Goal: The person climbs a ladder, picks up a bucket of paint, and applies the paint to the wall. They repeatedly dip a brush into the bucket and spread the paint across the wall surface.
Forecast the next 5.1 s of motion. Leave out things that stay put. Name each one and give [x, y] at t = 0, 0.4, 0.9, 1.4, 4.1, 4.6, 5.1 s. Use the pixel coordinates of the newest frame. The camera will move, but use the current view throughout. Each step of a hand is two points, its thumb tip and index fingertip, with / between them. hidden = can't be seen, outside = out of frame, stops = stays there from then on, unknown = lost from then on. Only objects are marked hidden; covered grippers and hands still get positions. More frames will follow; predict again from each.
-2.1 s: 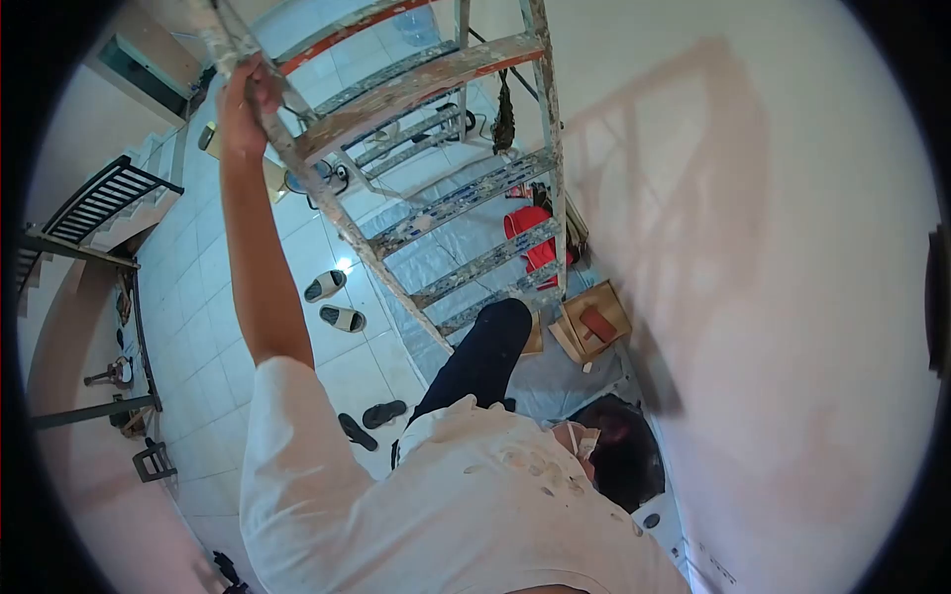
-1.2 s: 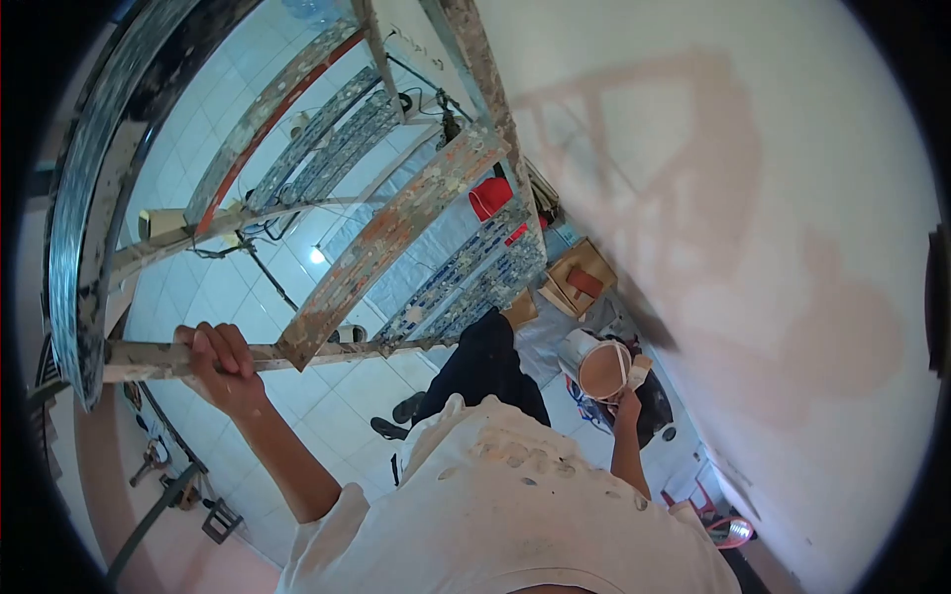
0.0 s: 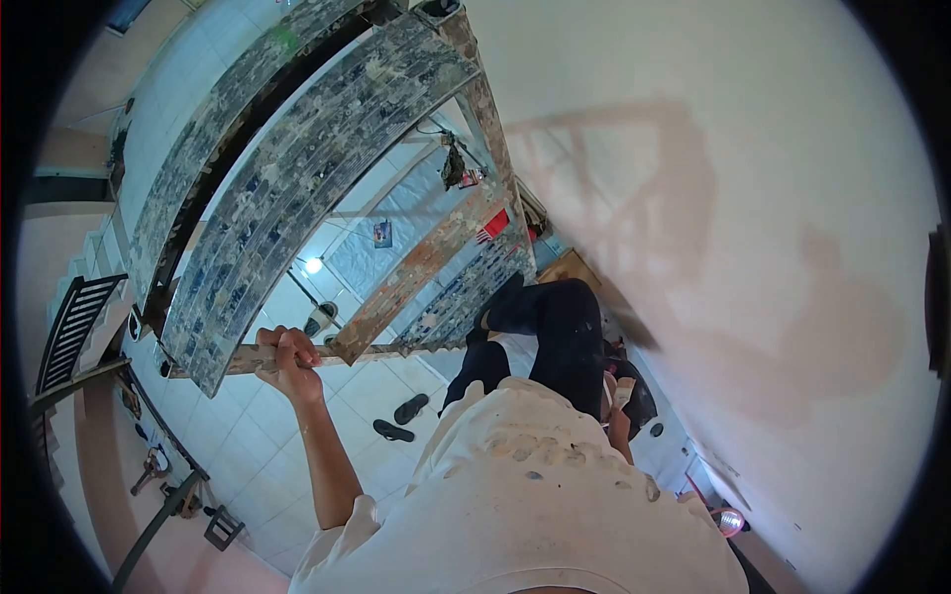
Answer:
paint bucket with white handle: [609, 395] [621, 358] [715, 300] hidden hidden hidden hidden
paintbrush with orange-tipped handle: [623, 394] [658, 346] [829, 257] hidden hidden hidden hidden
right hand: [615, 401]/[605, 415] [651, 358]/[641, 370] [827, 290]/[806, 316] unknown

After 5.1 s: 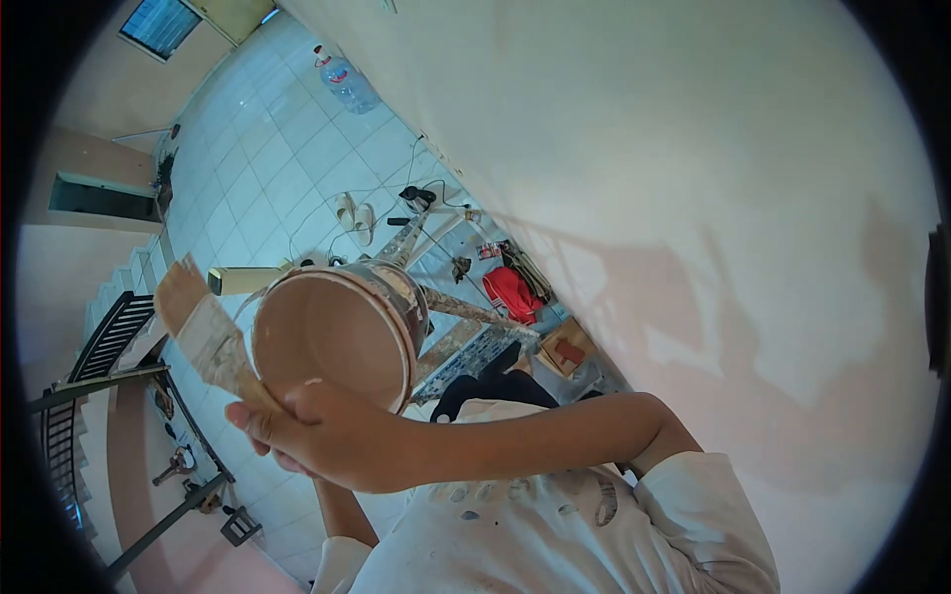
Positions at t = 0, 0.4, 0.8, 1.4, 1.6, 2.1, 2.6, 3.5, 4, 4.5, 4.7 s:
paint bucket with white handle: [336, 339] [348, 325] [329, 414] [371, 325] [374, 321] [303, 397] [304, 411] [293, 394] [296, 391] [297, 391] [297, 374]
paintbrush with orange-tipped handle: [226, 361] [220, 329] [213, 310] [217, 334] [228, 322] [281, 296] [294, 306] [308, 298] [323, 304] [328, 283] [346, 256]
right hand: [230, 396]/[277, 459] [219, 380]/[271, 431] [207, 352]/[242, 399] [218, 379]/[236, 434] [231, 367]/[247, 424] [276, 311]/[276, 363] [276, 306]/[284, 340] [306, 304]/[302, 327] [332, 315]/[329, 335] [341, 308]/[343, 330] [347, 288]/[350, 311]

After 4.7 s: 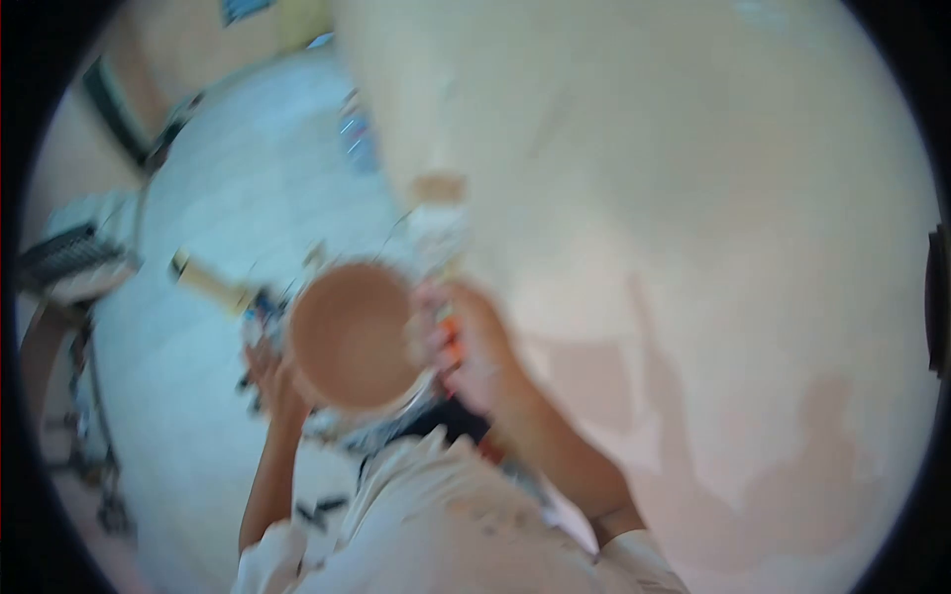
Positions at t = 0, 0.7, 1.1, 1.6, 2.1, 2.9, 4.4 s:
paint bucket with white handle: [354, 336] [355, 310] [369, 303] [364, 339] [359, 348] [365, 348] [360, 339]
paintbrush with orange-tipped handle: [441, 260] [426, 256] [439, 272] [452, 279] stops
left hand: [317, 363]/[297, 328] [384, 287]/[364, 245] [372, 298]/[352, 263] [323, 349]/[305, 317] [314, 368]/[295, 335] [309, 366]/[297, 336] [307, 358]/[294, 332]
right hand: [432, 282]/[425, 299] [416, 285]/[413, 314] [437, 301]/[446, 339] [439, 306]/[434, 329] [436, 299]/[432, 324] [440, 294]/[419, 306] [441, 282]/[417, 293]

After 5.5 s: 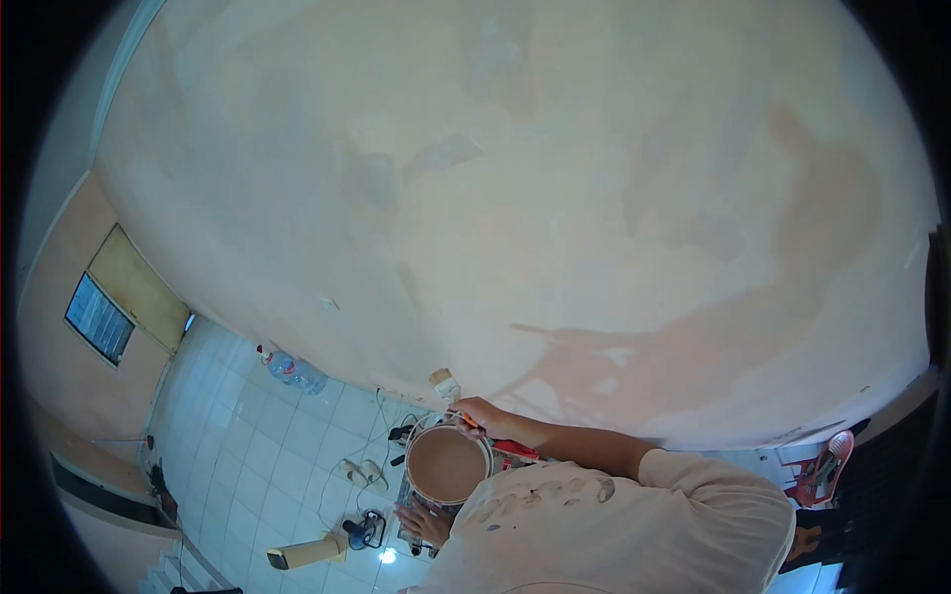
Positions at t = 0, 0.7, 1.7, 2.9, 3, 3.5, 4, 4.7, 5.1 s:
paintbrush with orange-tipped handle: [452, 396] [458, 394] [454, 395] [456, 396] [460, 392] [469, 436] [458, 444] [454, 451] [472, 419]
left hand: [426, 503]/[403, 499] [431, 504]/[413, 499] [422, 497]/[405, 495] [415, 437]/[416, 428] stops
right hand: [451, 404]/[446, 419] [458, 406]/[456, 416] [457, 409]/[462, 420] [465, 410]/[473, 414] [472, 404]/[478, 403] [496, 431]/[488, 425] [467, 444]/[463, 438] [452, 454]/[458, 450] [487, 387]/[484, 397]

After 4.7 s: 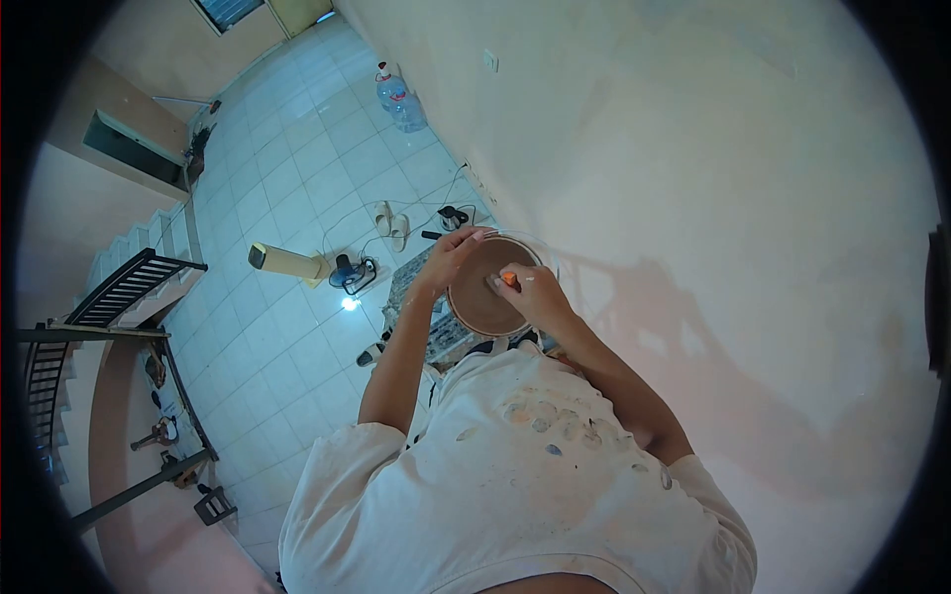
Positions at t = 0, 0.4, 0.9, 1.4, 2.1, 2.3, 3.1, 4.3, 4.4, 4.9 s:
paint bucket with white handle: [490, 285] [493, 286] [489, 285] [479, 276] [477, 277] [476, 273] [478, 267] stops
paintbrush with orange-tipped handle: [502, 279] [547, 266] [527, 288] [531, 287] [524, 286] [521, 282] [524, 288] [721, 266] [768, 281] [902, 384]
left hand: [481, 234]/[493, 232] [479, 235]/[490, 235] [471, 233]/[483, 234] [467, 228]/[479, 230] [461, 227]/[473, 229] [464, 227]/[475, 228] [463, 231]/[473, 227] [455, 212]/[458, 204] [452, 215]/[455, 206] [453, 222]/[453, 211]
right hand: [499, 281]/[506, 281] [587, 252]/[576, 258] [559, 280]/[547, 280] [558, 275]/[546, 276] [553, 270]/[539, 273] [553, 269]/[538, 273] [550, 275]/[537, 278] [746, 299]/[734, 280] [787, 323]/[781, 299] [904, 422]/[902, 404]

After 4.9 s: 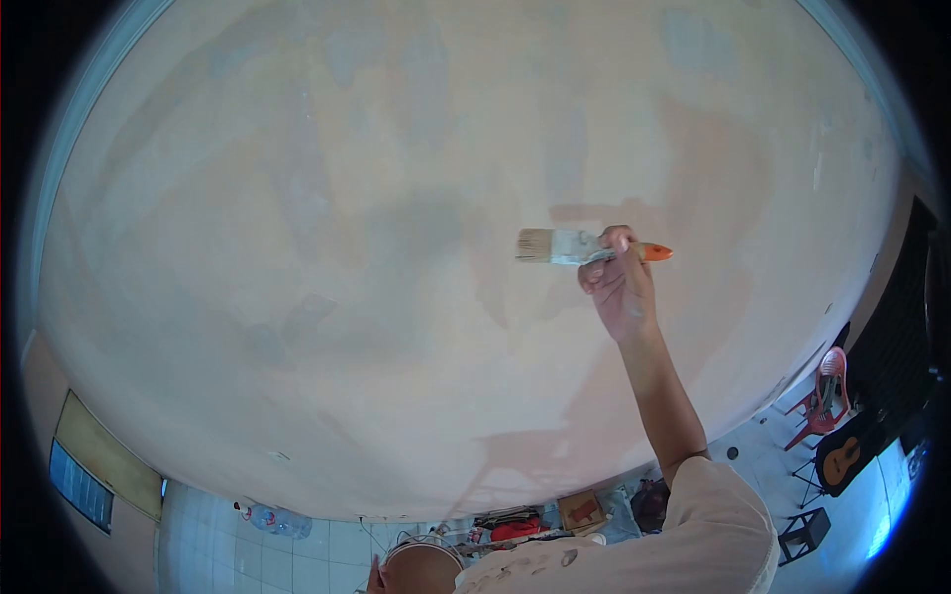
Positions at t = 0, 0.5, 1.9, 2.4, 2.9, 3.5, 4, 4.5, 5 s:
paintbrush with orange-tipped handle: [585, 248] [664, 291] [586, 269] [507, 238] [424, 153] [451, 280] [469, 253] [420, 167] [432, 322]
left hand: [377, 568]/[372, 562] [361, 575]/[355, 569] [375, 566]/[376, 560] [388, 568]/[390, 563] stops
right hand: [625, 235]/[606, 243] [687, 303]/[674, 284] [570, 254]/[575, 252] [513, 243]/[506, 235] [447, 162]/[420, 146] [472, 283]/[457, 273] [491, 262]/[464, 247] [441, 185]/[416, 162] [455, 321]/[435, 316]

